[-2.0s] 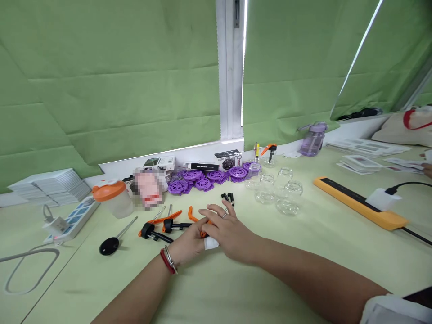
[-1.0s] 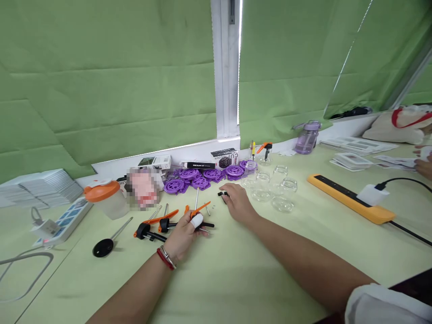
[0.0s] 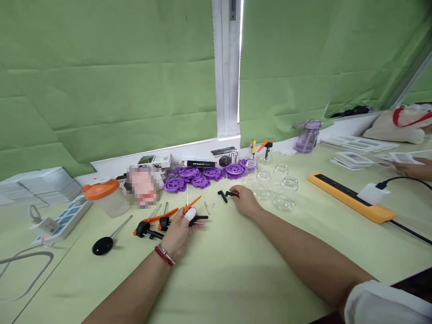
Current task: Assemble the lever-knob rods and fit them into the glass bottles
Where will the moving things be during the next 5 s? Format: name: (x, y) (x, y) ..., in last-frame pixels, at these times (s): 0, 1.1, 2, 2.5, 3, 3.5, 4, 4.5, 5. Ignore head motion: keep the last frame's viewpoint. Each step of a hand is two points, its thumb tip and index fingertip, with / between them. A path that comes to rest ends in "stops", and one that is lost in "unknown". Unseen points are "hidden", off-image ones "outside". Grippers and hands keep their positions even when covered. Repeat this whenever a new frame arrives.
black knob rod with orange lever: (190, 214) (192, 215) (194, 217) (194, 215) (204, 218) (204, 219) (204, 218) stops
black L-shaped plastic piece: (231, 193) (216, 220) (215, 223) (213, 224) (218, 238) (218, 241) stops
left hand: (197, 209)/(195, 212) (205, 224)/(198, 213) (207, 226)/(198, 215) (204, 224)/(193, 206) (221, 246)/(201, 199) (223, 248)/(205, 201) (220, 243)/(210, 205) (224, 251)/(213, 205) (220, 245)/(214, 208)
right hand: (234, 197)/(229, 193) (216, 222)/(209, 222) (214, 226)/(211, 228) (213, 228)/(199, 222) (209, 230)/(210, 236) (208, 231)/(208, 237) (207, 232)/(205, 234) (207, 232)/(203, 219) (208, 232)/(204, 212)

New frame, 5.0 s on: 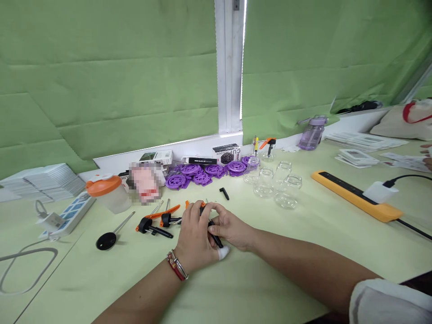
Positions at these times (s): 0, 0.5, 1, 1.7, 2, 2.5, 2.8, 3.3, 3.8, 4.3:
black knob rod with orange lever: (204, 212) (203, 220) (201, 238) stops
black L-shaped plastic piece: (217, 240) (209, 235) hidden hidden hidden hidden hidden hidden hidden hidden
left hand: (221, 241)/(215, 205) (219, 244)/(205, 198) (207, 226)/(212, 216) (207, 219)/(216, 217) (206, 217)/(218, 223) (208, 219)/(212, 228) (208, 219)/(209, 228) (209, 221)/(213, 223) stops
right hand: (209, 229)/(206, 208) (217, 203)/(214, 201) (219, 207)/(218, 211) (218, 213)/(218, 213) (210, 222)/(208, 220) (207, 229)/(207, 226) (207, 230)/(206, 227) (207, 231)/(207, 226) stops

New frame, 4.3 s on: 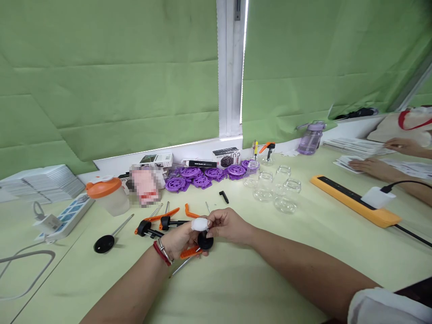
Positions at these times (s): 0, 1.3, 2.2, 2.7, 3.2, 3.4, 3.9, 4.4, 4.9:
left hand: (208, 224)/(212, 230) (206, 222)/(210, 232) (206, 219)/(202, 242) (206, 219)/(210, 239) (207, 219)/(212, 237) (206, 219)/(209, 236) (207, 220)/(215, 229) stops

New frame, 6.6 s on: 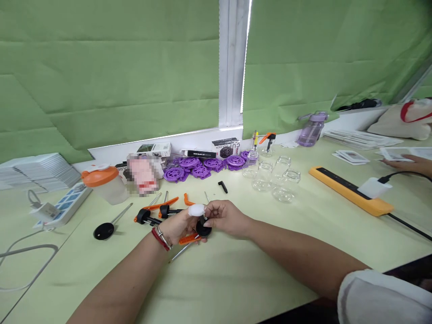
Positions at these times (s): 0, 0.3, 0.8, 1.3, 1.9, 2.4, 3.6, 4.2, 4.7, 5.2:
left hand: (205, 208)/(214, 218) (205, 207)/(214, 218) (205, 207)/(214, 218) (206, 209)/(215, 219) (206, 211)/(204, 225) (207, 212)/(212, 221) stops

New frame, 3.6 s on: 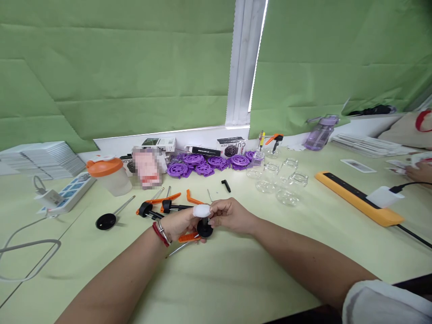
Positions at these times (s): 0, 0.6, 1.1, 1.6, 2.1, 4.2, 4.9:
black knob rod with orange lever: (201, 233) (202, 233) (201, 232) (201, 232) (200, 229) hidden (127, 217)
right hand: (210, 225)/(207, 219) (210, 226)/(209, 219) (210, 228)/(209, 220) (211, 225)/(209, 223) (208, 220)/(205, 218) (231, 186)/(228, 185) (230, 189)/(226, 187)

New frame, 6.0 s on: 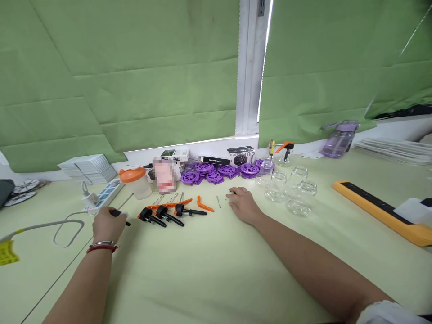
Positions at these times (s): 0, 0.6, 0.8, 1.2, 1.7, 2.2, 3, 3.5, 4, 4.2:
black round knob with metal rod: (115, 212) (170, 208) (187, 198) (196, 194) (197, 198) (203, 199) (204, 201) (205, 207) (206, 210) (206, 211)
orange plastic lever: (203, 205) (205, 205) (213, 199) (227, 191) (231, 184) (227, 186) (219, 199) (219, 210) (219, 212) (220, 214)
left hand: (129, 213)/(119, 210) (176, 196)/(173, 202) (191, 189)/(188, 192) (205, 196)/(198, 194) (206, 205)/(203, 198) (210, 210)/(208, 202) (215, 212)/(211, 202) (220, 221)/(215, 209) (221, 225)/(217, 212) (221, 224)/(217, 213)
right hand: (231, 203)/(226, 197) (216, 217)/(211, 216) (223, 206)/(220, 205) (236, 195)/(241, 193) (241, 188)/(244, 188) (238, 189)/(241, 194) (230, 206)/(226, 202) (229, 216)/(228, 211) (230, 218)/(231, 214) (230, 219)/(231, 215)

